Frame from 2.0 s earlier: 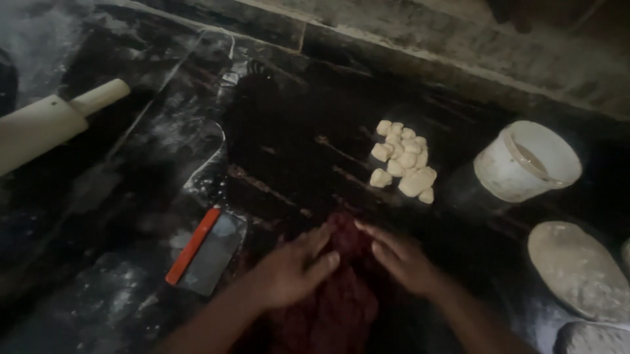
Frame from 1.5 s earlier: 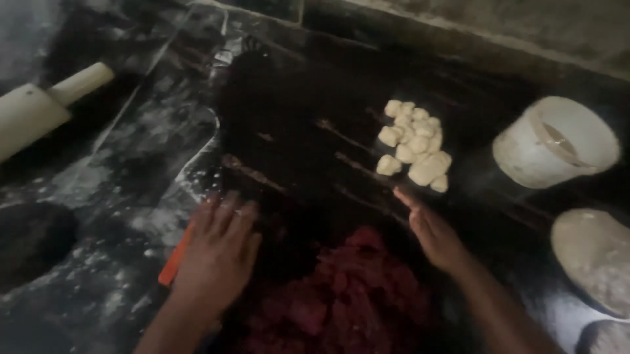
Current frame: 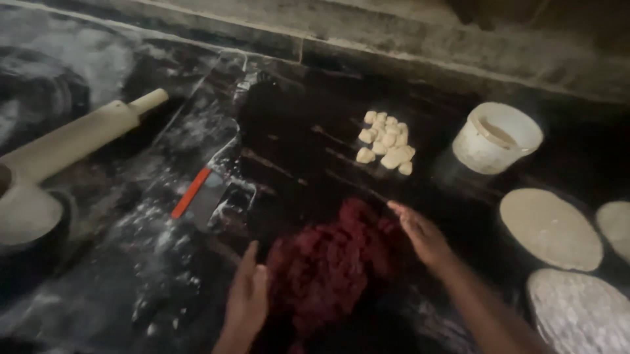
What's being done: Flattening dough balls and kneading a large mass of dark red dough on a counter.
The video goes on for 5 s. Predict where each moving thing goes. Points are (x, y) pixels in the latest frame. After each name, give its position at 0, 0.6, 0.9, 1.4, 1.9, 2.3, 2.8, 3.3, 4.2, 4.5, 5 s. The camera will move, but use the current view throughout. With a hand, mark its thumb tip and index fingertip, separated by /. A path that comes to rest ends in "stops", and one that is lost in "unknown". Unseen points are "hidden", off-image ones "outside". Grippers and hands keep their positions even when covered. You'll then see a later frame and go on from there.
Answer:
dark red dough mass: (330, 265) (374, 259) (383, 267) (366, 271) (361, 264) (341, 289) (335, 223) (335, 224) (334, 234) (335, 215) (340, 234)
left hand: (266, 260)/(257, 244) (417, 288)/(366, 253) (360, 297)/(331, 267) (340, 278)/(296, 268) (288, 257)/(260, 245) (326, 238)/(311, 210) (334, 198)/(316, 143) (324, 193)/(310, 164) (352, 250)/(327, 198) (336, 192)/(314, 153) (329, 256)/(327, 202)
right hand: (403, 220)/(392, 207) (443, 239)/(417, 226) (455, 272)/(440, 255) (439, 290)/(429, 272) (423, 230)/(409, 215) (359, 258)/(360, 224) (336, 199)/(322, 152) (334, 191)/(318, 170) (345, 253)/(338, 199) (343, 192)/(336, 163) (362, 223)/(343, 186)

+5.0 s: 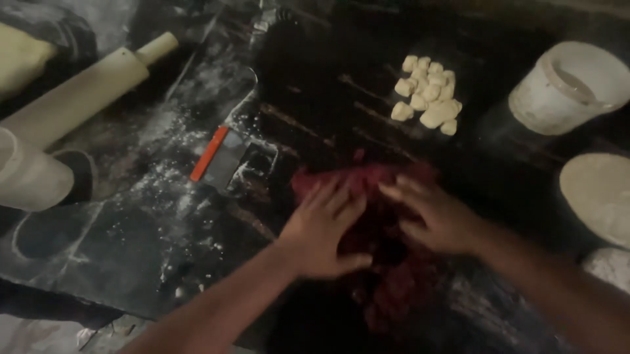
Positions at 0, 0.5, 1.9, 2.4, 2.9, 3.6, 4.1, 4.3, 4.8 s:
dark red dough mass: (379, 231) (375, 239) (390, 211) (377, 241) (361, 235) (398, 188) (369, 230) (375, 256) (376, 238)
left hand: (367, 261)/(365, 195) (360, 186)/(344, 163) (385, 307)/(380, 237) (308, 194)/(306, 173) (347, 335)/(357, 246) (385, 190)/(386, 142) (339, 308)/(362, 249) (305, 270)/(307, 240) (320, 197)/(324, 183)
right hand: (405, 217)/(385, 172) (362, 192)/(354, 176) (395, 291)/(393, 234) (449, 213)/(444, 194) (369, 327)/(379, 254) (411, 198)/(424, 195) (381, 291)/(394, 241) (461, 274)/(449, 251) (438, 277)/(434, 251)

